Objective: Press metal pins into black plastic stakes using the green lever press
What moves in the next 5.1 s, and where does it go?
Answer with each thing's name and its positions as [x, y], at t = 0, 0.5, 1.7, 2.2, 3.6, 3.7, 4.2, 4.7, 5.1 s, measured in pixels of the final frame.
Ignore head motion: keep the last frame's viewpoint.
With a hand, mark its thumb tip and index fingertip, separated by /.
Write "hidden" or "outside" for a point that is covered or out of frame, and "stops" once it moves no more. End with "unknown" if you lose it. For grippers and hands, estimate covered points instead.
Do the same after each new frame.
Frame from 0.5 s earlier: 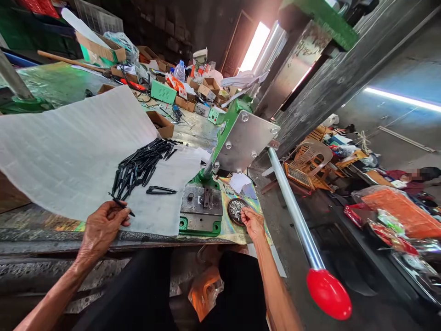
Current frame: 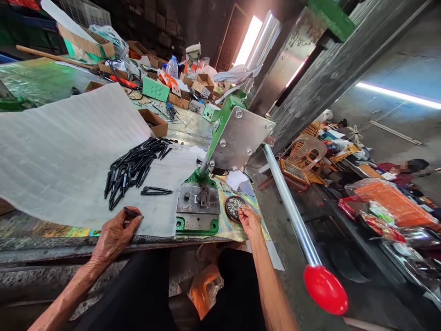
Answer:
press lever with red knob: [294, 221] [294, 221] [294, 221] [294, 221] [294, 221] [294, 221] [295, 219] [296, 219] [272, 213]
black plastic stake: [132, 213] [130, 211] [175, 227] [169, 226] [192, 187] [192, 186] [196, 186] [202, 186] hidden
left hand: [142, 218]/[138, 216] [141, 214]/[137, 212] [177, 225]/[178, 228] [178, 226]/[174, 228] [201, 192]/[199, 194] [201, 191]/[199, 193] [202, 191]/[200, 193] [203, 193]/[203, 195] [205, 195]/[207, 193]
right hand: [244, 205]/[242, 207] [245, 204]/[243, 207] [191, 232]/[189, 241] [189, 235]/[189, 244] [207, 216]/[207, 209] [214, 220]/[214, 213] [283, 223]/[277, 212] [306, 235]/[290, 206] [269, 232]/[261, 217]

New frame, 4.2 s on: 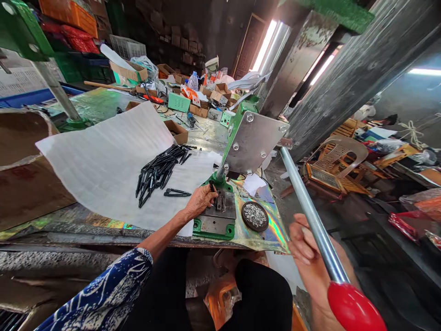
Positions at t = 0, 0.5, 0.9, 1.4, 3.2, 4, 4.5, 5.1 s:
press lever with red knob: [316, 227] [316, 226] [288, 218] [274, 207] [287, 216] hidden hidden [319, 227]
black plastic stake: [212, 188] [217, 189] hidden hidden hidden [169, 199] [175, 199] [175, 199]
left hand: [217, 194]/[216, 196] [219, 195]/[218, 198] [221, 198]/[223, 196] [220, 198]/[223, 193] [219, 201]/[222, 196] [180, 196]/[184, 202] unknown
right hand: [302, 231]/[296, 219] [327, 244]/[311, 212] [284, 238]/[277, 222] [257, 222]/[259, 220] [273, 239]/[274, 232] unknown

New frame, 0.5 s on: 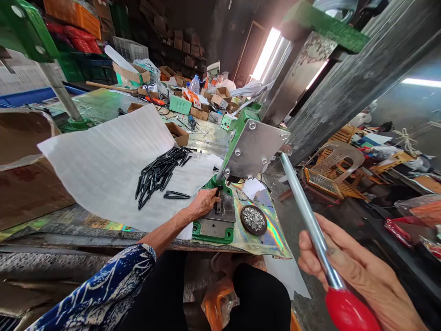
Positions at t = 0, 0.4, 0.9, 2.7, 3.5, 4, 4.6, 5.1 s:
press lever with red knob: [314, 232] [287, 224] [273, 212] [286, 221] hidden hidden [316, 233] [316, 233]
black plastic stake: [217, 192] hidden hidden hidden [168, 202] [174, 202] stops
left hand: [218, 199]/[218, 201] [220, 201]/[222, 200] [220, 201]/[223, 197] [218, 205]/[221, 200] [180, 199]/[183, 204] unknown
right hand: [325, 250]/[309, 218] [283, 243]/[276, 227] [256, 227]/[258, 225] [273, 244]/[273, 237] unknown

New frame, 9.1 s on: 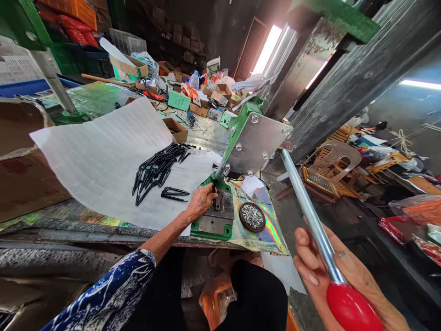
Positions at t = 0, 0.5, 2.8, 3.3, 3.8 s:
press lever with red knob: [316, 230] [288, 220] hidden hidden [313, 223]
black plastic stake: [214, 188] hidden [166, 206] [171, 201] [171, 201]
left hand: [216, 195]/[217, 195] [217, 197]/[220, 195] [182, 202]/[181, 209] [160, 203]/[161, 200] [142, 197]/[146, 195]
right hand: [341, 253]/[312, 225] [279, 239]/[275, 228] unknown

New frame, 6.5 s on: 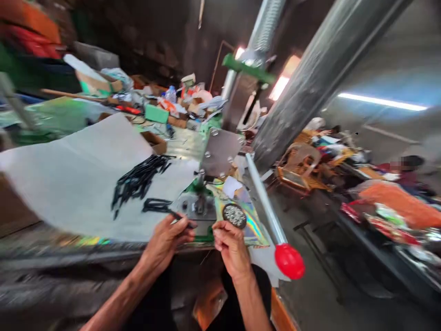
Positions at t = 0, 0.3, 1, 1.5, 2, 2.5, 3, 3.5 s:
press lever with red knob: [269, 211] [269, 211] [269, 211] [269, 211] [267, 214] [262, 212] [249, 212] [242, 206]
black plastic stake: [179, 218] [177, 229] [170, 231] [186, 201] [193, 195] [196, 197] hidden hidden
left hand: [191, 224]/[185, 226] [187, 228]/[184, 231] [182, 233]/[181, 232] [192, 207]/[192, 208] [195, 201]/[196, 201] [197, 202]/[199, 202] [199, 204]/[201, 201] [199, 205]/[204, 199]
right hand: [213, 233]/[212, 232] [196, 242]/[195, 236] [190, 240]/[191, 234] [204, 219]/[206, 215] [277, 221]/[273, 204] [265, 226]/[263, 205] [236, 222]/[238, 220] [226, 220]/[230, 220]

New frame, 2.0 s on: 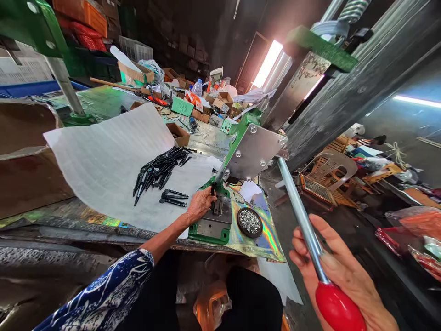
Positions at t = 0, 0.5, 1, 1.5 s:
press lever with red knob: [308, 234] [301, 230] [281, 225] [270, 214]
right hand: [327, 249]/[317, 223] [309, 252]/[301, 220] [266, 235]/[265, 230] [250, 227]/[253, 227]

